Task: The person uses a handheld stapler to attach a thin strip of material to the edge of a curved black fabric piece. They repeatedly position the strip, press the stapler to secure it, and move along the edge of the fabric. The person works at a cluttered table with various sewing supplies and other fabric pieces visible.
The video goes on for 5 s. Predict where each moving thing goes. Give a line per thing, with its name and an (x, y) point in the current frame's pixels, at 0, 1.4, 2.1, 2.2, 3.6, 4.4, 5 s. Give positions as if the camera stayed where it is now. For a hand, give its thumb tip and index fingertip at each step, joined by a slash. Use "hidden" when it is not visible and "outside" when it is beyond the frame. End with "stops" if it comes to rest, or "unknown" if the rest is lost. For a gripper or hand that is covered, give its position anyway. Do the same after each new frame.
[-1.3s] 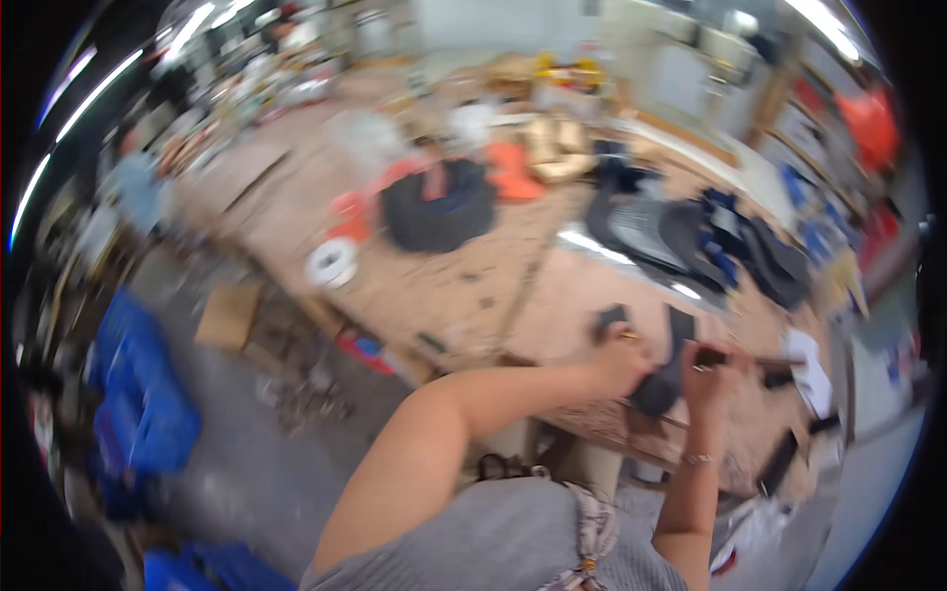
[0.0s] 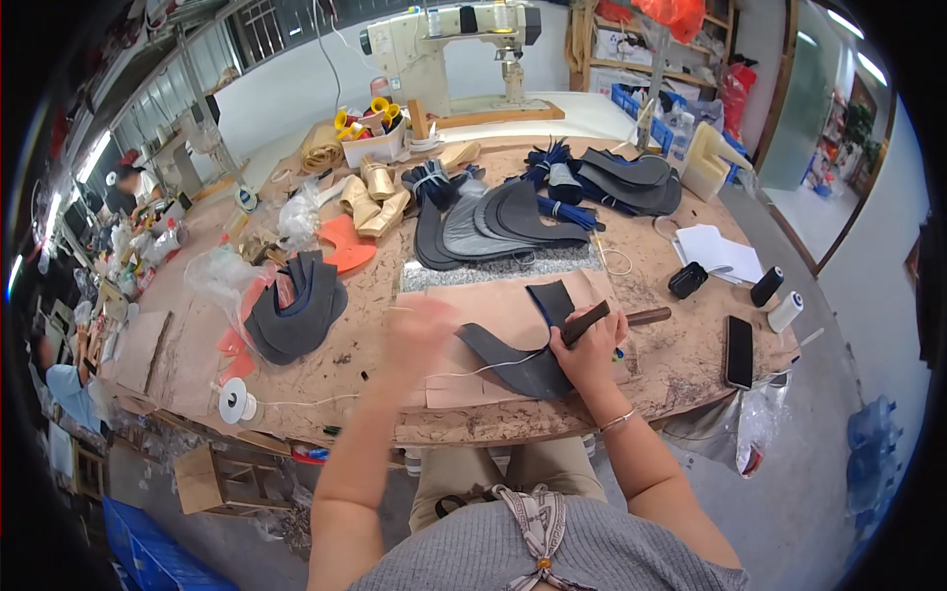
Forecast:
wooden-handled hammer: (617, 321) (601, 298) (611, 317) (602, 320) (613, 307) (591, 300) (590, 298)
curved black fabric piece with blue edge: (545, 372) (554, 366) (562, 355) (545, 364) (550, 364) (545, 359) (544, 349)
thin white reinforcing strip: (444, 375) hidden (473, 372) (441, 372) (412, 372) (409, 375) (404, 384)
left hand: (453, 339)/(450, 323) (539, 360)/(539, 355) (464, 379)/(458, 375) (436, 370)/(433, 365) (528, 365)/(529, 364) stops
right hand: (557, 331)/(572, 323) (552, 322)/(563, 312) (563, 326)/(582, 317) (552, 330)/(568, 323) (550, 327)/(564, 320) (541, 330)/(552, 320) (545, 330)/(552, 323)

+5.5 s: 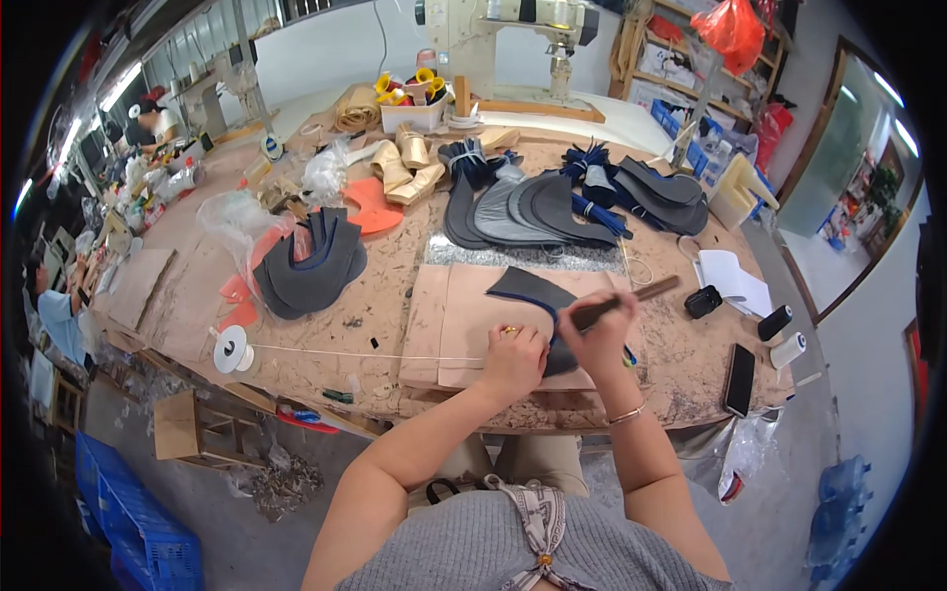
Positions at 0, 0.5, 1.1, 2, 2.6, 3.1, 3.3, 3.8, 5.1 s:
curved black fabric piece with blue edge: (564, 337) (564, 334) (569, 330) (572, 321) (568, 318) (569, 316) (574, 322) stops
left hand: (540, 352)/(541, 351) (534, 353)/(534, 351) (535, 346)/(537, 345) (543, 349)/(542, 346) (536, 352)/(537, 350) (538, 356)/(536, 353) (538, 360)/(534, 349) (493, 377)/(491, 368) (523, 355)/(530, 354)

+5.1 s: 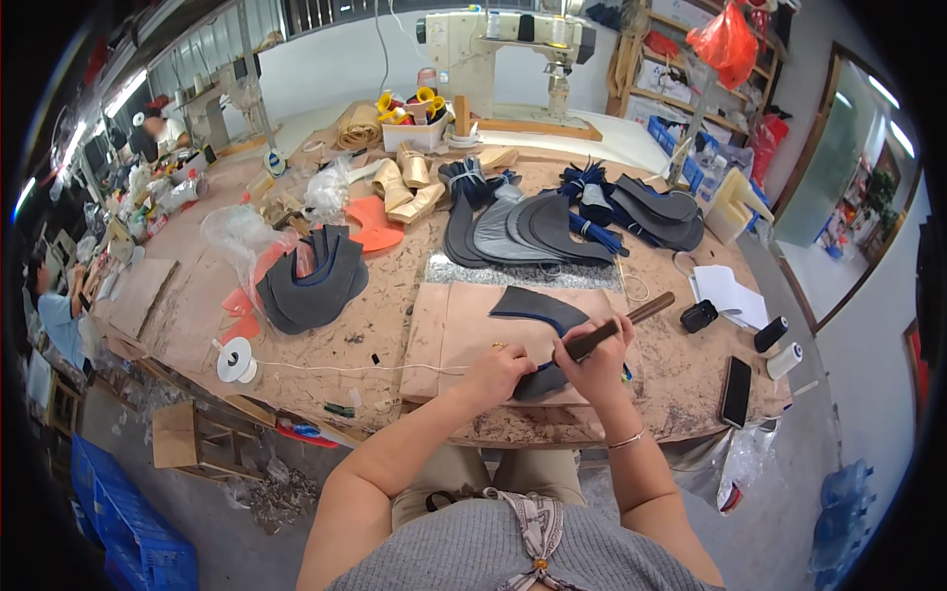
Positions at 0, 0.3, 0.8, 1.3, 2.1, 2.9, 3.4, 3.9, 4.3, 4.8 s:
wooden-handled hammer: (617, 325) (627, 317) (613, 332) (617, 315) (581, 316) (562, 317) (556, 305) (571, 310) (593, 285) (585, 306)
curved black fabric piece with blue edge: (579, 337) (582, 341) (587, 342) (600, 337) (597, 338) (589, 340) (586, 340) (573, 348) stops
thin white reinforcing strip: (407, 368) (405, 368) (405, 364) (405, 363) (395, 364) (389, 366) (381, 368) (378, 371) stops
small thread snips: (626, 371) (626, 371) (626, 371) (626, 371) (626, 371) (626, 371) (626, 371) (626, 371) (627, 361) (628, 348)
left hand: (523, 371)/(529, 370) (536, 363)/(539, 361) (529, 366)/(535, 362) (526, 363)/(530, 361) (510, 361)/(513, 360) (498, 363)/(503, 360) (485, 363)/(484, 362) (487, 364)/(483, 362) (485, 360)/(484, 358) (469, 360)/(478, 356)
right hand: (557, 346)/(568, 342) (572, 336)/(581, 333) (566, 346)/(578, 341) (565, 337)/(575, 333) (543, 335)/(551, 331) (519, 340)/(528, 335) (510, 337)/(520, 332) (507, 332)/(521, 327) (531, 296)/(545, 290) (602, 345)/(616, 337)

